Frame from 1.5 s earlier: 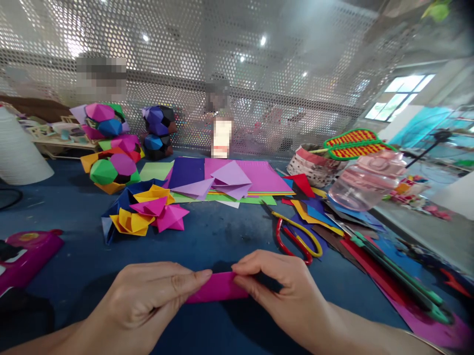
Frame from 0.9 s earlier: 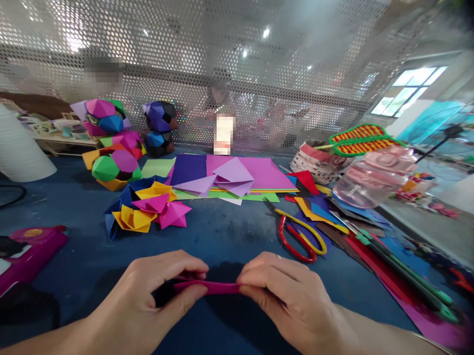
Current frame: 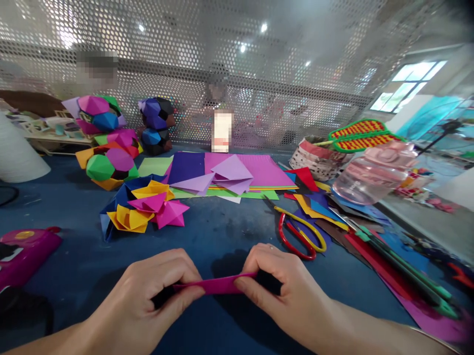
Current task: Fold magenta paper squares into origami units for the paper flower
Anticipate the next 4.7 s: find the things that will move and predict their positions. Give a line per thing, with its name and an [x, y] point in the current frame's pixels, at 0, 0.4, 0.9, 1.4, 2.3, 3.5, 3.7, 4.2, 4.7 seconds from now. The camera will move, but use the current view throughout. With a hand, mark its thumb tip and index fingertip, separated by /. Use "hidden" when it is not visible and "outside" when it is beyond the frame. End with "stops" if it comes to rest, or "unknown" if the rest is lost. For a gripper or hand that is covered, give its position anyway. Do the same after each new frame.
folded magenta paper: [216, 286] [218, 285] [217, 280] [215, 288] [215, 289] [226, 280] [227, 276] [225, 273] [218, 272]
left hand: [199, 282]/[195, 301] [194, 282]/[196, 297] [199, 269]/[192, 285] [203, 274]/[187, 296] [195, 270]/[182, 279] [200, 278]/[197, 298] [202, 285]/[200, 309] [202, 265]/[199, 277] [200, 263]/[207, 270]
right hand: [237, 276]/[248, 291] [238, 291]/[245, 297] [239, 277]/[247, 291] [236, 273]/[242, 286] [236, 269]/[246, 283] [258, 274]/[231, 259] [236, 317]/[228, 251] [235, 273]/[244, 284] [236, 272]/[222, 257]

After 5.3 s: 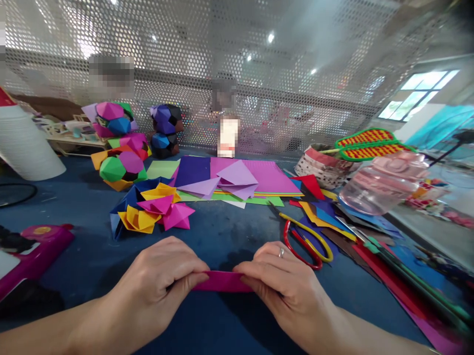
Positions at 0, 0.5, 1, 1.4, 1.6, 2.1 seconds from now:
folded magenta paper: [222, 282] [227, 297] [224, 302] [231, 304] [228, 297] [231, 296]
left hand: [201, 268]/[211, 279] [204, 278]/[198, 303] [199, 278]/[200, 302] [208, 295]/[226, 296] [205, 327]/[236, 324] [219, 319]/[237, 324]
right hand: [246, 276]/[233, 272] [244, 274]/[240, 278] [240, 273]/[240, 282] [241, 273]/[239, 283] [240, 273]/[239, 282] [235, 282]/[235, 282]

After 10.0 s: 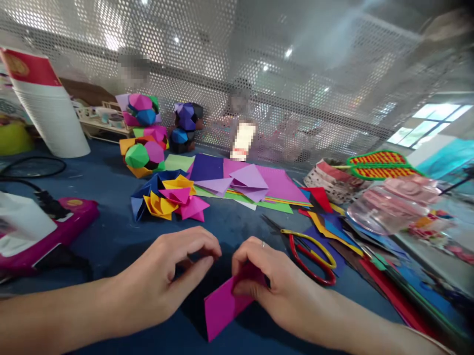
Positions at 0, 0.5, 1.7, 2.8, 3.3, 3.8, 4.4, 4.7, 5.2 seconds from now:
folded magenta paper: [228, 302] [228, 284] [237, 258] [234, 240] [234, 240] [234, 239] [235, 250] [234, 254] [233, 255]
left hand: [212, 259]/[223, 261] [230, 319]/[244, 252] [243, 276]/[248, 225] [221, 239]/[229, 218] unknown
right hand: [238, 285]/[239, 282] [239, 262]/[238, 249] [246, 254]/[240, 213] [254, 244]/[238, 235] [266, 271]/[268, 233] [247, 262]/[254, 221] [250, 250]/[242, 246] [250, 255]/[243, 252] [249, 250]/[243, 255]

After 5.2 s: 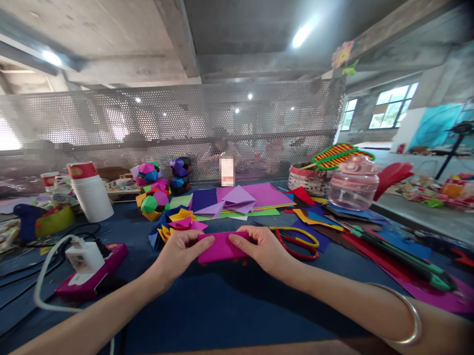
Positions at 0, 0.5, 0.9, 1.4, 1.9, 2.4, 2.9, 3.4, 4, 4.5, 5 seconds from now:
folded magenta paper: [221, 247] [222, 250] [222, 251] [225, 265] [225, 275] [231, 272] [231, 266] [229, 273] [231, 271] [221, 276] [224, 273]
red and yellow scissors: [295, 241] [295, 241] [295, 241] [295, 241] [295, 241] [295, 241] [295, 241] [295, 241] [281, 233] [232, 264] [251, 256]
left hand: [218, 238]/[215, 249] [217, 239]/[210, 254] [218, 239]/[209, 255] [217, 254]/[198, 269] [214, 263]/[212, 264] [208, 289]/[236, 287] [202, 300]/[233, 288] [182, 301]/[213, 299] [209, 285]/[211, 297] [206, 289]/[205, 303] [206, 289]/[203, 303]
right hand: [227, 236]/[232, 247] [229, 233]/[236, 251] [229, 235]/[231, 245] [233, 248]/[235, 257] [235, 258]/[236, 265] [233, 258]/[235, 264] [234, 271]/[227, 254] [254, 268]/[235, 253] [281, 243]/[278, 230] [217, 236]/[216, 244] [232, 235]/[232, 241]

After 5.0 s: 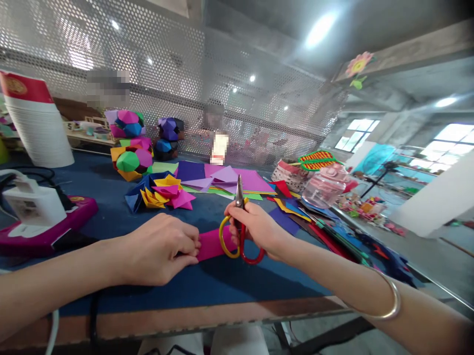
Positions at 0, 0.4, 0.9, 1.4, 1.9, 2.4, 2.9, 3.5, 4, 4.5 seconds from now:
folded magenta paper: [215, 243] [218, 242] [215, 243] [210, 244] [207, 246] [202, 247] [209, 244] [215, 244] [216, 242] [211, 226]
red and yellow scissors: [241, 231] [256, 226] [253, 224] [235, 237] [218, 243] [212, 244] [234, 239] [265, 226] [258, 212] [283, 218]
left hand: [197, 255]/[191, 267] [197, 255]/[194, 266] [198, 248]/[199, 253] [196, 248]/[200, 247] [196, 245]/[199, 252] [192, 235]/[202, 249] [182, 237]/[199, 246] [184, 237]/[199, 246] [191, 230]/[205, 238] [217, 205]/[217, 206]
right hand: [228, 209]/[227, 214] [243, 209]/[242, 214] [244, 204]/[240, 209] [228, 213]/[223, 217] [216, 215]/[210, 218] [209, 217]/[203, 220] [226, 216]/[223, 219] [251, 206]/[250, 212] [247, 215]/[243, 205] [227, 217]/[219, 219]

